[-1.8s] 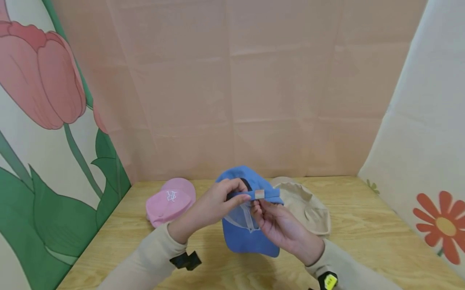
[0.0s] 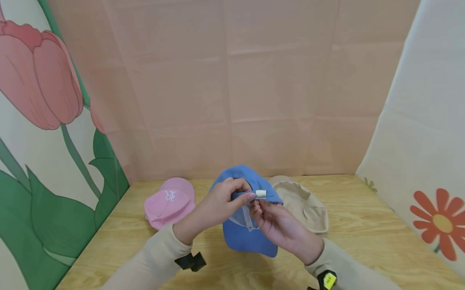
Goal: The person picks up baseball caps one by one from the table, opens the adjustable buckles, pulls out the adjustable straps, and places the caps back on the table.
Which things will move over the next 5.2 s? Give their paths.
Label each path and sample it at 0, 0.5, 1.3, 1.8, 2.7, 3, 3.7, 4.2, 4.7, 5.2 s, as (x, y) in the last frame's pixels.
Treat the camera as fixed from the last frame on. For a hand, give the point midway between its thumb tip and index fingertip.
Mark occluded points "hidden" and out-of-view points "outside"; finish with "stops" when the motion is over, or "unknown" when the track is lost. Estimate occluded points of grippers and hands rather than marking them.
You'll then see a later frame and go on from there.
left hand: (265, 198) (263, 199) (258, 195) (264, 195) (261, 197) (258, 199) (253, 198) (252, 211) (250, 226) (249, 196)

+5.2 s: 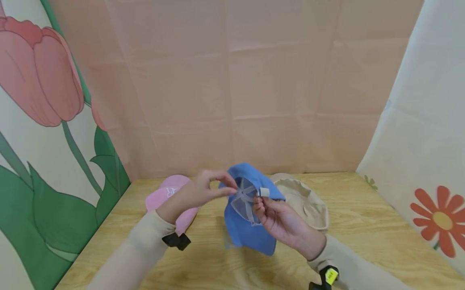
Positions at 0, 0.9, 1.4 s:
left hand: (249, 193) (249, 170) (248, 169)

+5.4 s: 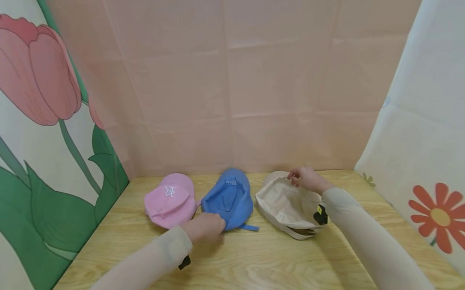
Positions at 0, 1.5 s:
left hand: (231, 236) (213, 186)

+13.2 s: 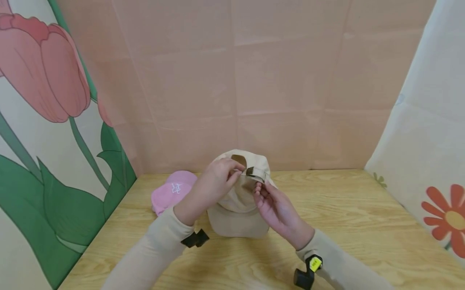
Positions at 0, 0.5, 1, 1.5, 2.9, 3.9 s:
left hand: (255, 171) (262, 168) (266, 168) (255, 171) (261, 178) (263, 179)

